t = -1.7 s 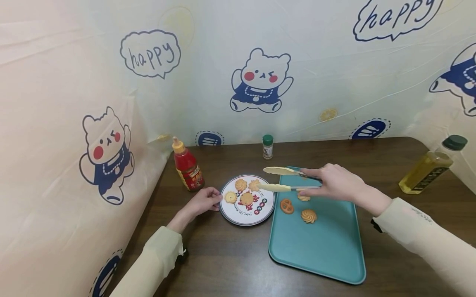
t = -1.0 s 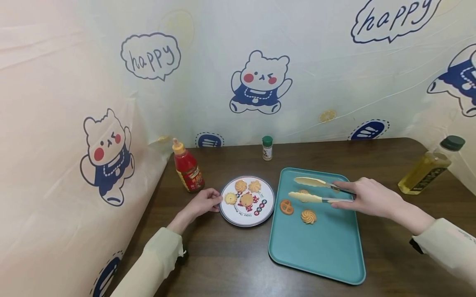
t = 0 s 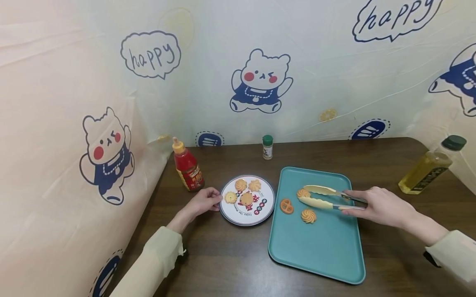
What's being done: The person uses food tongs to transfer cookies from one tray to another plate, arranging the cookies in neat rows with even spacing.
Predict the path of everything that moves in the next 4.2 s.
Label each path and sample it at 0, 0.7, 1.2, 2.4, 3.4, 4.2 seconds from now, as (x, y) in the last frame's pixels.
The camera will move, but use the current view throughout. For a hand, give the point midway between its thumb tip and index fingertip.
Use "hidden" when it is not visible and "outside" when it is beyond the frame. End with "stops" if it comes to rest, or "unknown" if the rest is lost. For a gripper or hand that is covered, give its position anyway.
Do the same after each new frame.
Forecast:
yellow-tipped metal tongs: (337, 200) (337, 198) (331, 194) (300, 193) (292, 193) (291, 193)
round butter cookie: (303, 195) (302, 192) (296, 189) (269, 194) (264, 195) (263, 196)
right hand: (337, 203) (337, 201) (330, 196) (299, 196) (290, 196) (290, 196)

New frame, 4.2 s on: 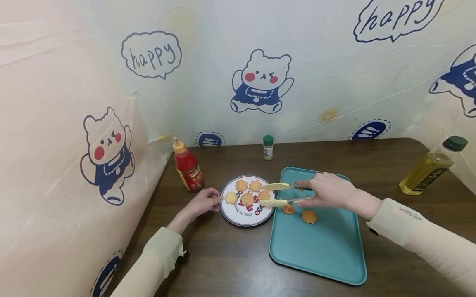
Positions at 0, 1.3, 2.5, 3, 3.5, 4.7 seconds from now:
yellow-tipped metal tongs: (292, 194) (320, 204) (320, 207) (321, 206) (318, 195) (270, 204)
pretzel-shaped cookie: (288, 209) (288, 209) (287, 205) (287, 204) (284, 193) (240, 208)
right hand: (291, 196) (320, 207) (319, 211) (321, 209) (317, 199) (269, 206)

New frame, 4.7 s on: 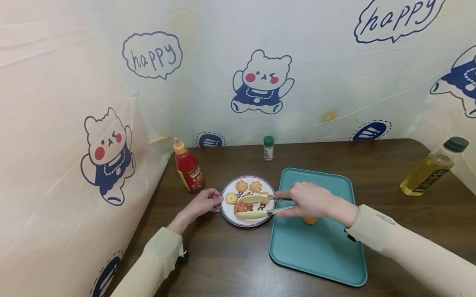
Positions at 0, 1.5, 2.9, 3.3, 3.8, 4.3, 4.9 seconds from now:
yellow-tipped metal tongs: (271, 205) (270, 203) (337, 218) (347, 225) (347, 224) (347, 223) (334, 213)
swirl butter cookie: (310, 219) (310, 219) (310, 219) (310, 219) (310, 216) (310, 216) (298, 207)
right hand: (270, 207) (268, 205) (337, 219) (349, 227) (348, 227) (348, 225) (335, 216)

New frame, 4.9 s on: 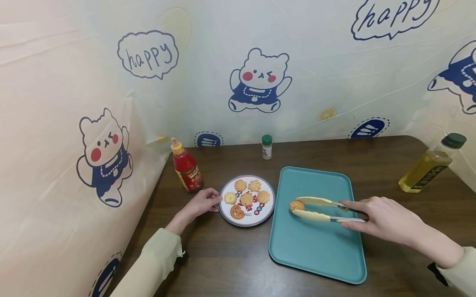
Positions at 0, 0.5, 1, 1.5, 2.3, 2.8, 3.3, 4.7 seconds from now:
yellow-tipped metal tongs: (333, 211) (313, 204) (294, 206) (286, 206) (287, 206) (294, 192) (330, 166) (376, 191)
swirl butter cookie: (297, 206) (278, 201) (263, 207) (257, 209) stops
right hand: (334, 214) (313, 207) (294, 208) (286, 209) (286, 208) (294, 195) (328, 174) (372, 194)

